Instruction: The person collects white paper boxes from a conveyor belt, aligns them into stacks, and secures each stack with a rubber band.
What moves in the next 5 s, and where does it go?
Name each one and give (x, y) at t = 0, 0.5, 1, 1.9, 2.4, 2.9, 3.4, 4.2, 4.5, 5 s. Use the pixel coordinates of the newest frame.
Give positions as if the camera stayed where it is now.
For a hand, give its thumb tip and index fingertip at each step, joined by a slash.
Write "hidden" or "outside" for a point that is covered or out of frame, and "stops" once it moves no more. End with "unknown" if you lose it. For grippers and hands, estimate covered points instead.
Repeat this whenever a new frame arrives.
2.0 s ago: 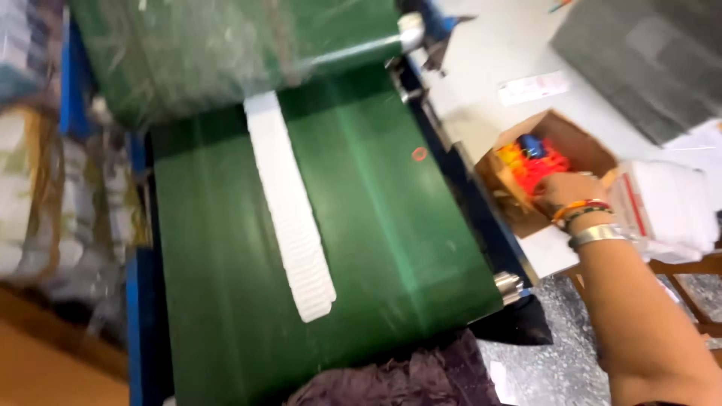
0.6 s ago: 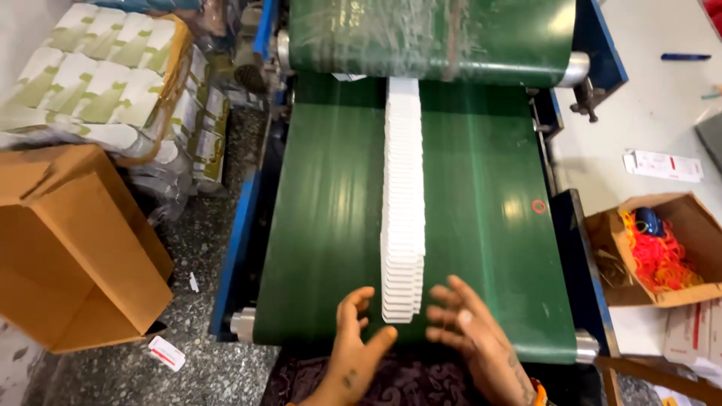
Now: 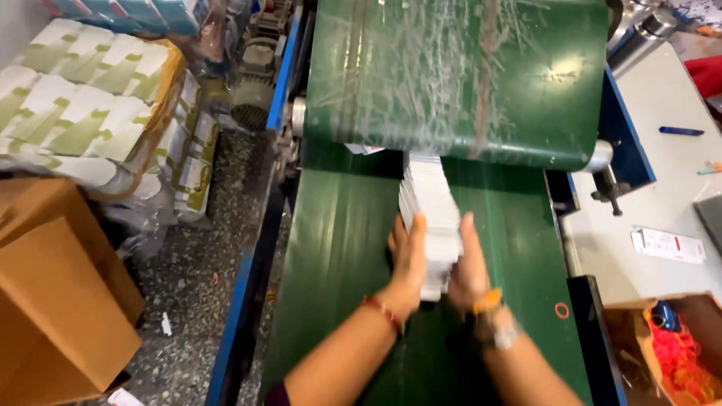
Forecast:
stack of white paper boxes: (433, 226) (424, 206) (419, 345) (421, 329) (396, 327) (393, 340) (446, 360) (438, 355) (429, 361) (417, 370)
few red-striped flat boxes: (363, 149) (363, 149) (363, 149) (363, 149) (363, 149) (372, 162) (374, 179) (367, 222) (362, 246) (369, 257)
left hand: (420, 220)/(401, 216) (406, 156)/(398, 158) (414, 329)/(404, 295) (417, 357)/(438, 290) (385, 352)/(413, 275) (365, 178)/(359, 156) (354, 180)/(356, 179) (351, 214)/(346, 201) (339, 244)/(340, 232) (353, 242)/(349, 237)
right hand: (469, 221)/(427, 218) (424, 162)/(403, 170) (434, 365)/(437, 321) (509, 375)/(547, 311) (402, 364)/(424, 282) (415, 378)/(412, 309) (458, 401)/(465, 327) (447, 396)/(455, 327) (442, 401)/(446, 330) outside/(434, 332)

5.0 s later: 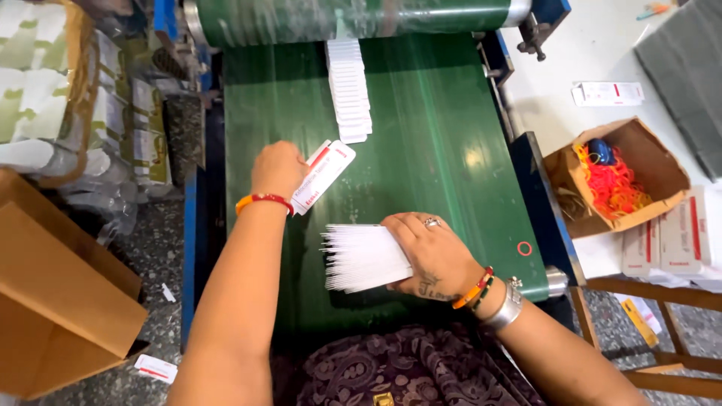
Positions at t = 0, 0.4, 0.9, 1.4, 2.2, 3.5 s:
stack of white paper boxes: (375, 256) (372, 259) (374, 244) (375, 249) (430, 269) (420, 214)
few red-striped flat boxes: (322, 176) (353, 215) hidden hidden hidden hidden
red rubber band: (525, 248) (525, 248) (525, 248) (525, 248) (499, 247) (460, 282)
left hand: (306, 168)/(302, 164) (341, 201)/(339, 197) (384, 276)/(378, 203) (367, 274)/(368, 210) (423, 321)/(398, 249) (428, 233)/(429, 202)
right hand: (398, 287)/(386, 221) (392, 290)/(382, 224) (396, 273)/(392, 200) (391, 280)/(398, 193) (588, 215)/(491, 203) (485, 330)/(495, 274)

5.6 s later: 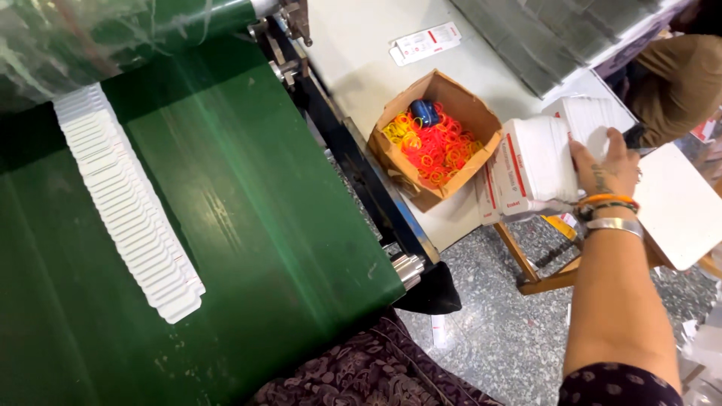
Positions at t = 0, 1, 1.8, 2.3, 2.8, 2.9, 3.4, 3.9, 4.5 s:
stack of white paper boxes: (128, 205) (122, 204) (177, 177) (231, 344) (204, 322) (207, 312) (174, 318) (154, 339) (217, 280)
left hand: (57, 405)/(48, 376) (134, 205)/(145, 189) (147, 152)/(131, 137) (258, 344)/(229, 303) (243, 341)/(187, 280) (241, 329)/(181, 277) (212, 333)/(172, 256) (108, 215)/(142, 200) (105, 113)/(123, 119)
right hand: (571, 147)/(612, 130) (163, 188)/(145, 205) (172, 145)/(173, 136) (236, 337)/(242, 293) (225, 314)/(216, 277) (238, 353)/(229, 271) (231, 336)/(207, 243) (230, 337)/(174, 291) (276, 300)/(241, 248)

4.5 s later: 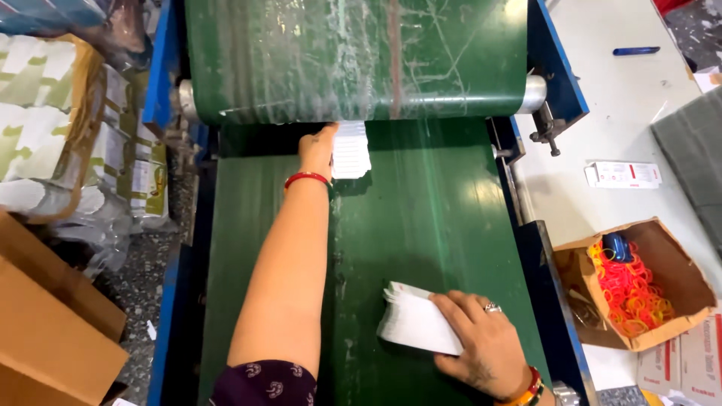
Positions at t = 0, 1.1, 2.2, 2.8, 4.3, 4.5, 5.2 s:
stack of white paper boxes: (426, 321) (395, 328) (356, 327) (376, 306) outside outside (355, 357)
red rubber band: hidden hidden hidden hidden (488, 319) (491, 350) (414, 398)
left hand: (335, 122)/(340, 129) (386, 346)/(388, 262) (354, 344)/(348, 268) (351, 320)/(359, 274) outside/(407, 390) outside/(387, 346) (357, 356)/(381, 311)
right hand: (439, 355)/(435, 295) (403, 350)/(403, 270) (376, 351)/(369, 273) (489, 285)/(502, 251) (500, 306)/(500, 300) (547, 379)/(542, 353) outside

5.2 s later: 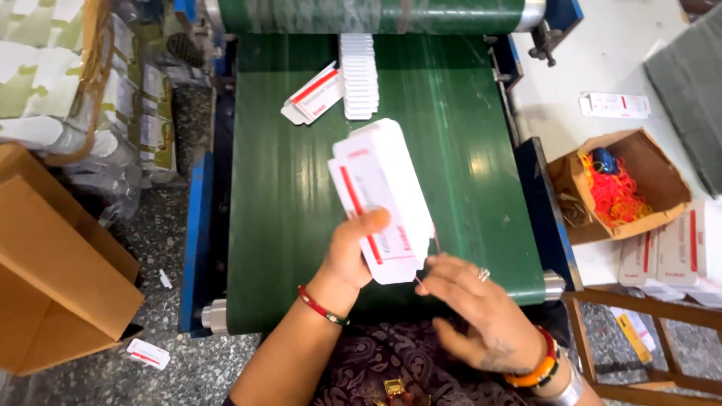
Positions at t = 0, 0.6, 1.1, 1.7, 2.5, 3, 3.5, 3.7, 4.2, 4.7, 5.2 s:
stack of white paper boxes: (384, 201) (411, 231) (397, 232) (438, 222) (594, 165) (674, 137) stops
few red-striped flat boxes: (314, 94) (314, 94) (314, 94) (314, 94) (350, 102) (313, 182) (519, 267) (502, 326) (492, 271) (462, 258) (398, 165)
stack of white paper boxes: (359, 77) (359, 77) (359, 77) (359, 77) (359, 77) (359, 77) (359, 77) (359, 77) (359, 77) (359, 77) (373, 115)
left hand: (381, 218)/(401, 193) (395, 261)/(395, 193) (353, 239)/(336, 193) (354, 184)/(331, 150) (308, 139)/(302, 141) (258, 210)/(250, 208) (417, 246)/(416, 252) (427, 214)/(435, 220) (444, 275)/(444, 276) (337, 195)/(345, 200) (369, 159)/(375, 160)
right hand: (443, 324)/(422, 286) (460, 255)/(482, 199) (416, 269)/(436, 182) (438, 251)/(425, 188) unknown

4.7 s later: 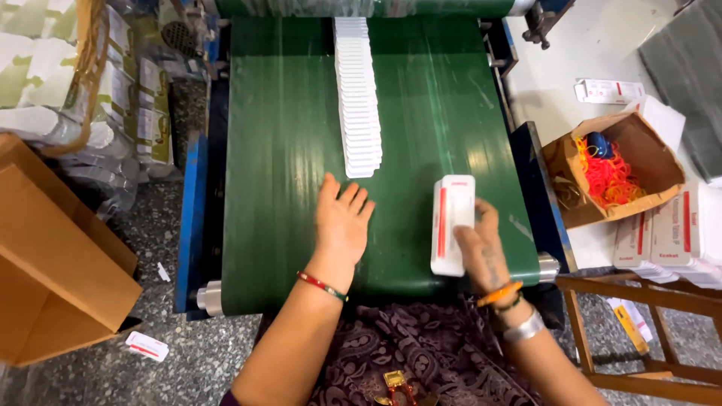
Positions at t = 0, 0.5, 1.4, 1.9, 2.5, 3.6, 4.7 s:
few red-striped flat boxes: (452, 224) (391, 161) hidden hidden hidden hidden hidden
stack of white paper boxes: (358, 97) (363, 100) (380, 119) (402, 239) (414, 195) (349, 189) (356, 179)
left hand: (330, 178)/(339, 184) (361, 140)/(368, 142) (366, 79)/(360, 75) (403, 237)/(382, 197) (417, 229)/(394, 170) (347, 160)/(350, 159) (350, 206)/(337, 164)
right hand: (453, 230)/(464, 206) (404, 148)/(397, 138) (381, 83)/(373, 89) (406, 228)/(397, 204) (391, 238)/(400, 187) (372, 207)/(366, 158) (371, 203)/(367, 151)

